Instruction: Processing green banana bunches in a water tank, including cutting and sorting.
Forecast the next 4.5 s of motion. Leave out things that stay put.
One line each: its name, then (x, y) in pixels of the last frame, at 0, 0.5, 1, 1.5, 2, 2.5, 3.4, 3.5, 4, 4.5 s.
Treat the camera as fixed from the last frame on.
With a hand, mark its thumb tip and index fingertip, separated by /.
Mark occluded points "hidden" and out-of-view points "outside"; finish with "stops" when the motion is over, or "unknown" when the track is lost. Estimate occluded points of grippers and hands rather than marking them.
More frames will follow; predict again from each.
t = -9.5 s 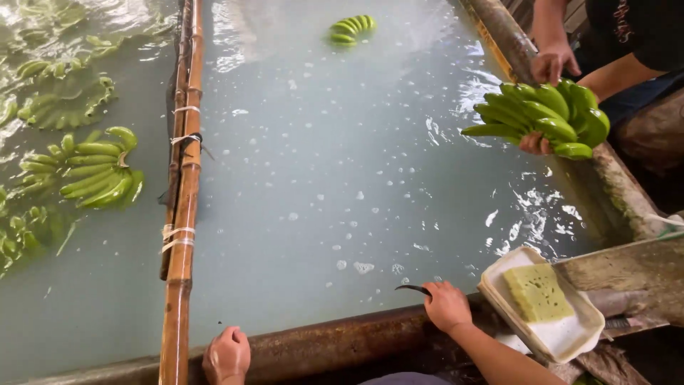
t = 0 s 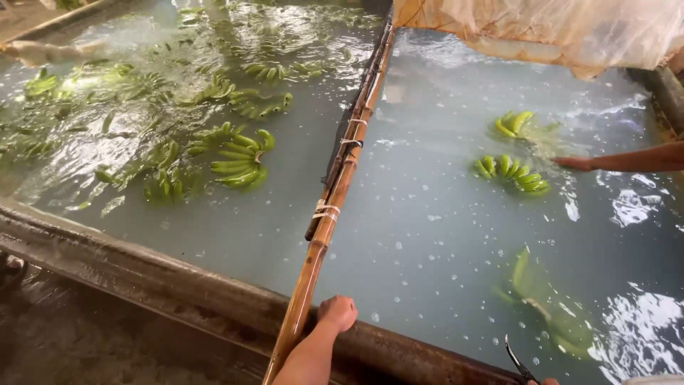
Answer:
curved knife with black handle: hidden hidden (543, 375) (534, 366) (534, 364) (533, 361) (523, 357) (524, 359) (556, 379) (553, 377)
green banana bunch: (549, 308) (549, 308) (549, 308) (525, 316) (513, 314) (506, 311) (476, 303) (476, 303) (476, 303) (460, 298)
left hand: (350, 309)/(352, 311) (351, 310)/(353, 311) (355, 313)/(354, 314) (353, 308)/(354, 310) (352, 308)/(354, 310) (352, 305)/(353, 307) (350, 301)/(351, 302) (350, 304)/(350, 305) (354, 304)/(352, 304) (450, 358)/(453, 332)

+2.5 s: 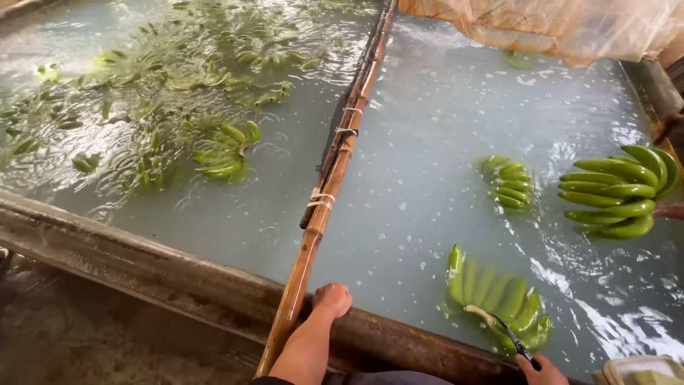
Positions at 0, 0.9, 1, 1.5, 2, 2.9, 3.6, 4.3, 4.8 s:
curved knife with black handle: (519, 346) (511, 343) (512, 344) (542, 364) (540, 362) (546, 380) (552, 384) (559, 384) (544, 375)
green banana bunch: (497, 299) (468, 291) (468, 291) (468, 291) (452, 287) (419, 274) (411, 259) (416, 242) (392, 260)
left hand: (345, 293)/(345, 295) (342, 290)/(343, 290) (342, 292)/(343, 293) (346, 292)/(345, 292) (440, 344)/(444, 319) (379, 257)/(387, 266) (372, 258)/(387, 259) (414, 270)/(409, 258) (376, 279)/(377, 290)
right hand: (517, 356)/(529, 361) (512, 355)/(526, 357) (510, 351)/(524, 355) (539, 370)/(554, 375) (538, 367)/(550, 374) outside outside outside outside

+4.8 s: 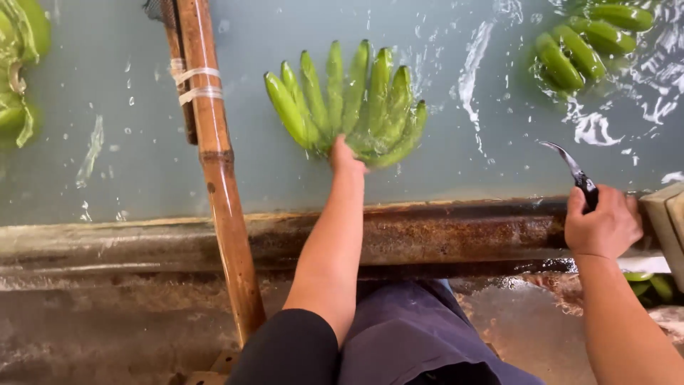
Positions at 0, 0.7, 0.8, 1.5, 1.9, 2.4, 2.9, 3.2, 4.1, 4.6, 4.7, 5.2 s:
curved knife with black handle: (579, 176) (461, 18) (466, 45) (513, 63) (473, 27) (352, 12) (543, 22) (636, 98) (486, 126) (536, 110) (547, 120) (530, 117)
green banana bunch: (347, 107) (345, 71) (334, 64) (331, 65) (317, 68) (292, 79) (354, 91) (303, 103) (127, 113) stops
green banana bunch: (590, 47) (590, 47) (590, 47) (590, 47) (590, 47) (590, 47) (590, 47) (632, 63) (486, 74) (405, 110) (398, 108) (384, 93)
left hand: (343, 132)/(352, 139) (365, 116)/(366, 108) (362, 113)/(364, 109) (364, 111)/(368, 101) (372, 116)/(364, 99) (377, 119)/(371, 106) (367, 133)/(368, 130) (320, 139)/(336, 135) (385, 91)/(389, 92) (361, 109)/(387, 107) (364, 108)/(385, 101) (348, 100)/(380, 95)
right hand: (583, 203)/(594, 199) (434, 24)/(440, 5) (447, 44)/(447, 35) (489, 82)/(488, 85) (440, 44)/(441, 13) (356, 47)/(349, 1) (505, 19)/(506, 16) (618, 94)/(642, 91) (471, 132)/(480, 109) (510, 115)/(511, 114) (520, 122)/(523, 123) (510, 124)/(516, 125)

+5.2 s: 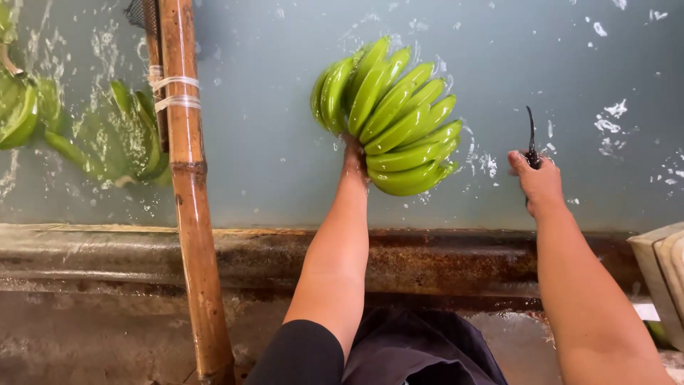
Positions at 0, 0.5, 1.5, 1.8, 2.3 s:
curved knife with black handle: (532, 148) (519, 150) (540, 139) (515, 134) (416, 152)
green banana bunch: (389, 118) (382, 101) (402, 119) (397, 121) (367, 123)
left hand: (351, 120)/(383, 116) (344, 109)/(351, 109) (363, 125)/(329, 107) (360, 128)/(330, 110) (363, 134)/(348, 128)
right hand: (512, 153)/(518, 154) (505, 158)/(508, 161) (529, 149)/(532, 142) (512, 150)/(527, 123) (402, 160)/(389, 141)

